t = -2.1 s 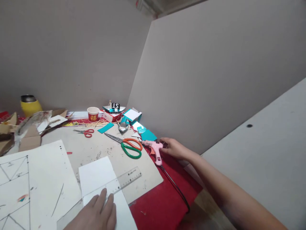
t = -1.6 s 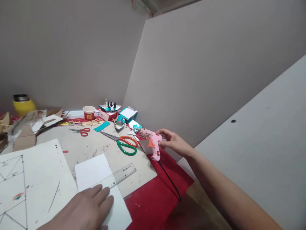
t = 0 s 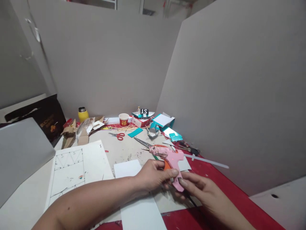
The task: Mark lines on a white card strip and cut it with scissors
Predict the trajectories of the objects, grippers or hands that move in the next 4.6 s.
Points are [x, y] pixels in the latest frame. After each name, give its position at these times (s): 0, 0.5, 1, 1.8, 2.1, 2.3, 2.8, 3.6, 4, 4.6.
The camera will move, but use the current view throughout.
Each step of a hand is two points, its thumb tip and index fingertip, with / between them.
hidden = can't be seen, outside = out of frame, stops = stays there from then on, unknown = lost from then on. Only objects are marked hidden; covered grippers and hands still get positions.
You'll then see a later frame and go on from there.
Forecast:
pink hot glue gun: [173, 159] [187, 155] [195, 154] [196, 160] stops
small white card square: [184, 164] [176, 162] [180, 160] stops
left hand: [183, 171]/[175, 178] [190, 187]/[184, 180] [187, 208]/[190, 208] [182, 216]/[188, 216] [180, 213]/[186, 214] [175, 210]/[185, 214] [180, 213]/[185, 214] [182, 211]/[187, 217] [181, 210]/[184, 218] [182, 212]/[188, 215]
right hand: [177, 179]/[169, 179] [190, 173]/[187, 173] [195, 164]/[198, 171] [184, 139]/[181, 141] [168, 124]/[168, 121] [166, 122]/[167, 120] [166, 121]/[167, 118] [185, 142]/[185, 141] [188, 146]/[188, 144] [183, 144]/[183, 142]

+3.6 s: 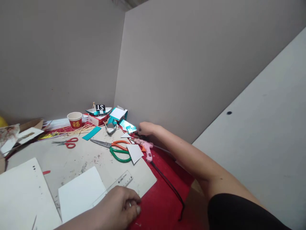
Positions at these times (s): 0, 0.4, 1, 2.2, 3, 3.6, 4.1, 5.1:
white sheet with line diagram: [24, 198] [24, 198] [24, 198] [24, 198] outside outside outside outside
left hand: [139, 210]/[143, 213] [137, 209]/[141, 216] [138, 212]/[143, 209] [59, 141]/[64, 141] [34, 173]/[29, 168] [46, 177]/[43, 172] outside outside
right hand: [138, 135]/[138, 133] [141, 138]/[141, 135] [137, 137]/[137, 134] [97, 162]/[99, 163] [76, 180]/[77, 178] [74, 181]/[74, 181] [78, 180]/[76, 179] [19, 179]/[18, 169]

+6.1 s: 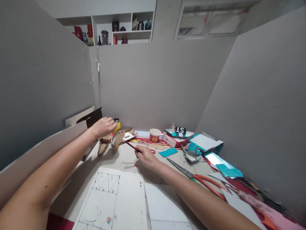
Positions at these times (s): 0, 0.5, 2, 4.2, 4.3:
large white cardboard panel: [50, 148] [48, 164] [51, 169] [75, 153] [75, 153]
red pencil: [134, 148] [142, 145] [151, 152] hidden hidden
left hand: [115, 130]/[114, 127] [94, 124]/[91, 122] [87, 116]/[81, 113] [131, 134]/[127, 131] [136, 137]/[132, 133]
right hand: [132, 151]/[134, 155] [141, 151]/[143, 155] [157, 162]/[155, 163] unknown

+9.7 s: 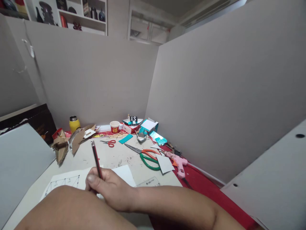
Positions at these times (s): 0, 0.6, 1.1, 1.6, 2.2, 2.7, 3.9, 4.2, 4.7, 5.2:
red pencil: [97, 162] [130, 168] stops
pair of miniature wooden oars: hidden hidden hidden [139, 135] [146, 132] [135, 140] [134, 145] [134, 141] [131, 136] [131, 138]
right hand: [87, 175]/[91, 190] [138, 175]/[137, 169] [142, 143]/[139, 140] [145, 139]/[139, 138] [147, 130]/[146, 131] [142, 129]/[141, 132] [134, 138]/[133, 140] [134, 140]/[133, 140] [134, 145]/[132, 142] [138, 148]/[130, 142]

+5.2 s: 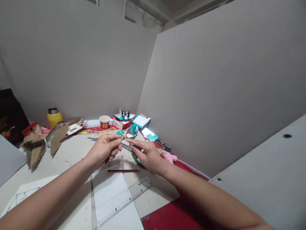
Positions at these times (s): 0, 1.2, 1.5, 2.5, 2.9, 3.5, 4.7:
pink hot glue gun: [169, 157] [169, 157] [169, 157] [169, 157] [169, 157] [169, 157] [174, 151]
pair of miniature wooden oars: [124, 136] [123, 141] [124, 142] [125, 143] [125, 143] [120, 137] [120, 141]
left hand: [125, 140]/[126, 139] [126, 139]/[124, 147] [129, 141]/[125, 147] [126, 147]/[128, 143] [129, 145]/[128, 147] [124, 137]/[120, 143] [125, 141]/[123, 146]
right hand: [131, 147]/[122, 140] [126, 148]/[122, 148] [126, 150]/[124, 151] [125, 149]/[127, 154] [125, 149]/[127, 152] [140, 140]/[138, 142] [173, 156]/[175, 159]

